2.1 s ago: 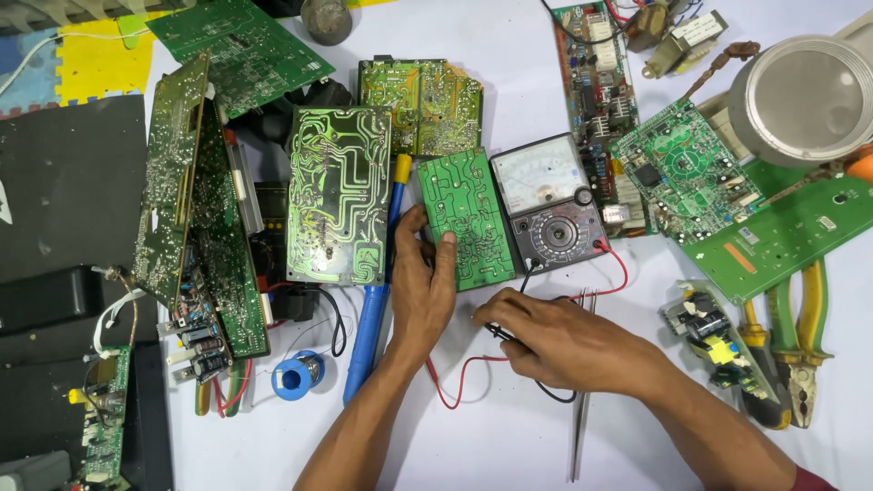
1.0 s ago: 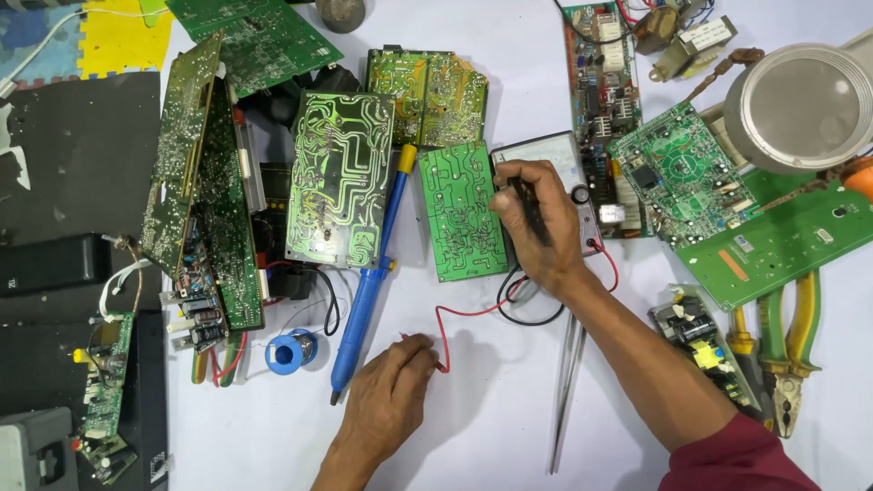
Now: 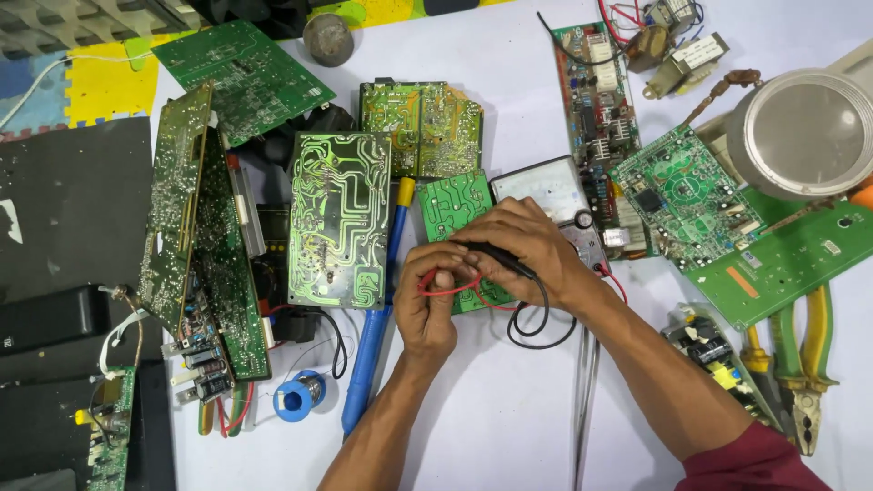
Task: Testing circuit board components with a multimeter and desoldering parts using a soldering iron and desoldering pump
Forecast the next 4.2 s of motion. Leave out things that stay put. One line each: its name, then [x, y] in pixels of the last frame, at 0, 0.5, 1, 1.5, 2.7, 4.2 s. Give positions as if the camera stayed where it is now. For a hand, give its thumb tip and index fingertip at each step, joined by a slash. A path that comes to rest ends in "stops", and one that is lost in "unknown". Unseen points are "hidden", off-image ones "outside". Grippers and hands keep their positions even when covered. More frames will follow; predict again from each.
red multimeter probe: [432, 276] [428, 269] [427, 265] [421, 262] [408, 261] [421, 258]
black multimeter probe: [502, 256] [512, 246] [513, 259] [514, 261] [506, 271] [501, 293]
left hand: [441, 271]/[461, 257] [444, 255]/[447, 242] [443, 249]/[450, 242] [436, 248]/[440, 242] [431, 245]/[439, 246] [447, 244]/[446, 244]
right hand: [469, 258]/[456, 238] [481, 238]/[472, 219] [479, 248]/[481, 246] [474, 250]/[481, 249] [469, 254]/[479, 250] [470, 266]/[481, 268]

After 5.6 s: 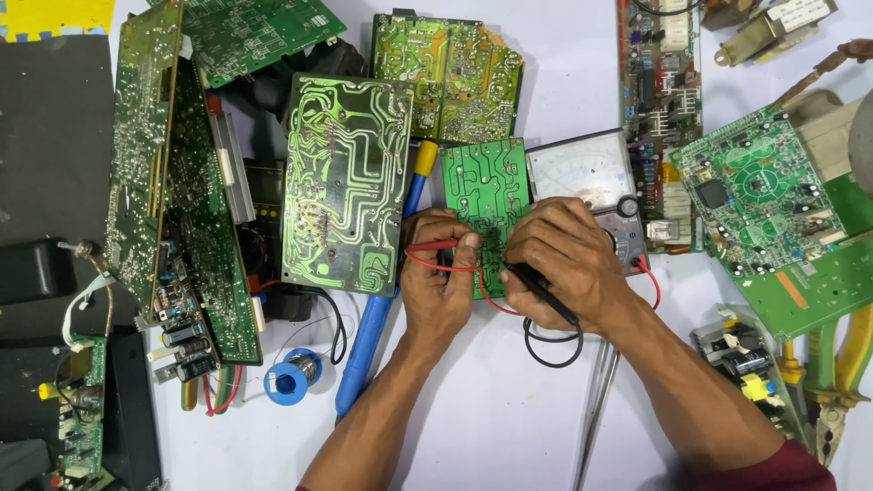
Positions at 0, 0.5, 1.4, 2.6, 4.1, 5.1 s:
red multimeter probe: [435, 245] [450, 263] [428, 281] [425, 276] [460, 277] [478, 277]
black multimeter probe: [540, 291] [538, 294] [519, 313] [531, 316] [563, 293] [563, 292]
left hand: [468, 232]/[469, 235] [475, 247]/[473, 250] [462, 263]/[457, 266] [458, 255]/[454, 259] [492, 267]/[485, 254] [498, 269]/[495, 250]
right hand: [498, 260]/[509, 263] [496, 266]/[504, 263] [485, 278]/[503, 278] [496, 297]/[492, 284] [532, 273]/[531, 265] [532, 269]/[531, 266]

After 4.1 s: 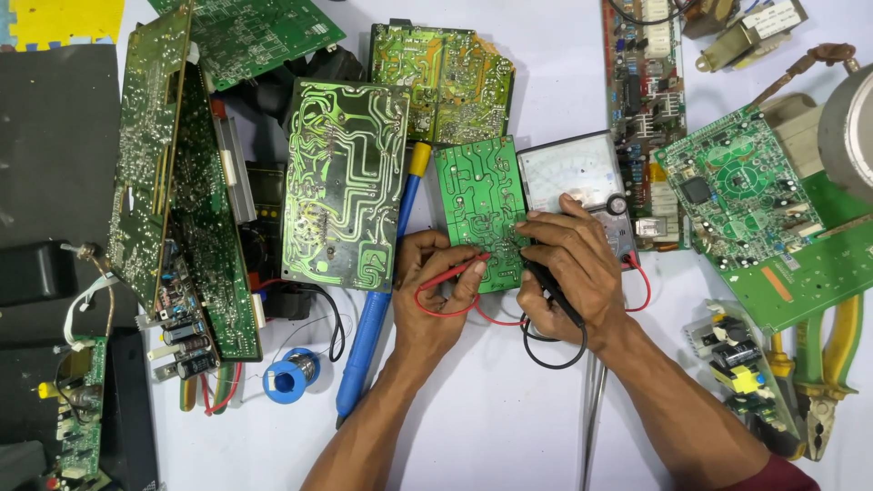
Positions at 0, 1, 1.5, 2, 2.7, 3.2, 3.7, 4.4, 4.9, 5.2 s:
red multimeter probe: [452, 273] [469, 273] [448, 273] [441, 275] [435, 277] [434, 278] [432, 277] stops
black multimeter probe: [551, 286] [551, 285] [548, 289] [542, 295] [536, 295] [543, 304] [543, 300] stops
left hand: [482, 263]/[475, 251] [488, 265]/[485, 246] [474, 261]/[470, 249] [468, 260]/[465, 252] [465, 258]/[462, 256] stops
right hand: [521, 267]/[520, 260] [521, 264]/[520, 261] [516, 265]/[516, 261] [508, 277]/[506, 271] [502, 278]/[499, 269] stops

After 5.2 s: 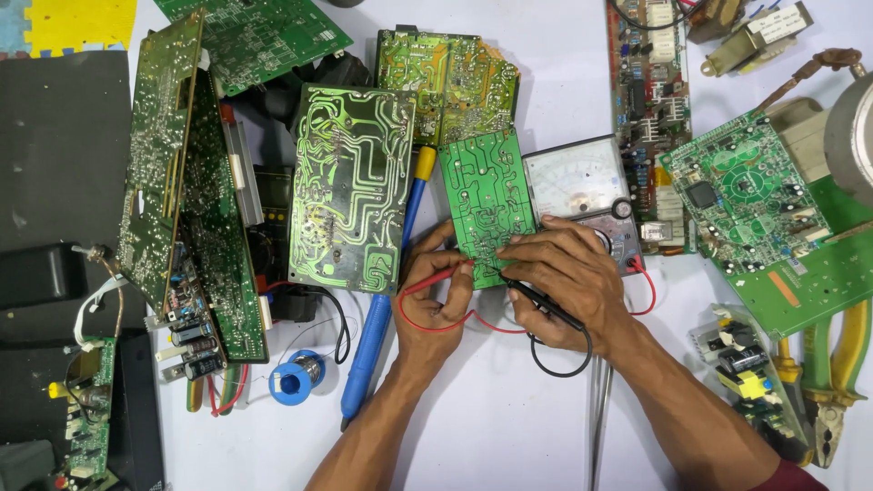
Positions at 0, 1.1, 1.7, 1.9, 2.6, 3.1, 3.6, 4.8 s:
small bright green circuit board: [490, 210] [489, 210] [489, 212] [489, 211] [488, 222] [487, 222] [489, 223] [485, 232]

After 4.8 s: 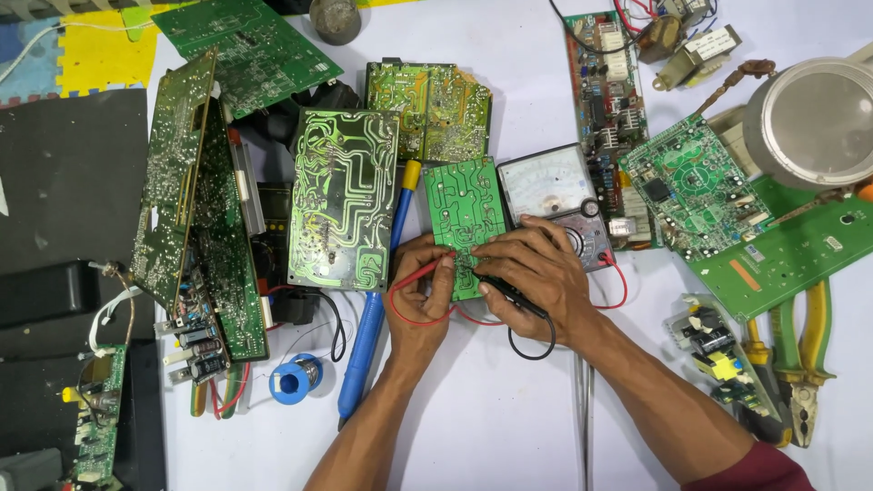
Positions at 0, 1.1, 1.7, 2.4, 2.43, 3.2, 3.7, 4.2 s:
red multimeter probe: [420, 271] [418, 272] [433, 271] [448, 275] [447, 275] [431, 267] [433, 268] [445, 271]
black multimeter probe: [513, 293] [517, 292] [535, 291] stops
left hand: [447, 260]/[448, 256] [448, 261]/[448, 261] [461, 262]/[460, 255] [471, 269]/[469, 257] [471, 269]/[469, 256] [456, 257]/[456, 250] [460, 257]/[459, 253] [470, 263]/[468, 253]
right hand: [478, 284]/[477, 275] [481, 275]/[481, 269] [498, 272]/[503, 268] [501, 265]/[505, 264] stops

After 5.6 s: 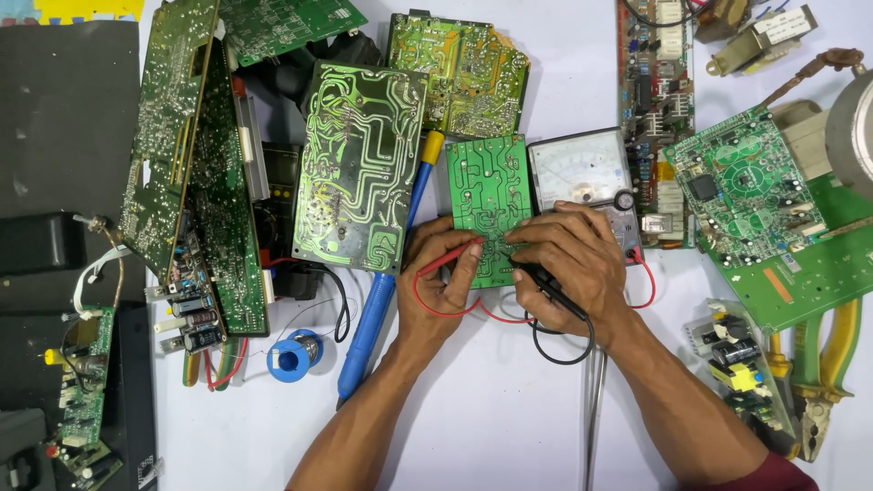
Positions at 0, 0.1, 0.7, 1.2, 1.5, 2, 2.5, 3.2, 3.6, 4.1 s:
red multimeter probe: [449, 255] [442, 252] [444, 258] [441, 257] [442, 259] [437, 258] [439, 258] [433, 256] stops
black multimeter probe: [552, 291] [548, 285] [541, 289] [539, 290] [538, 286] [538, 294] stops
right hand: [509, 265]/[513, 261] [509, 260]/[514, 252] [504, 267]/[504, 256] [500, 270]/[498, 260] [501, 265]/[498, 255] [499, 276]/[497, 267] stops

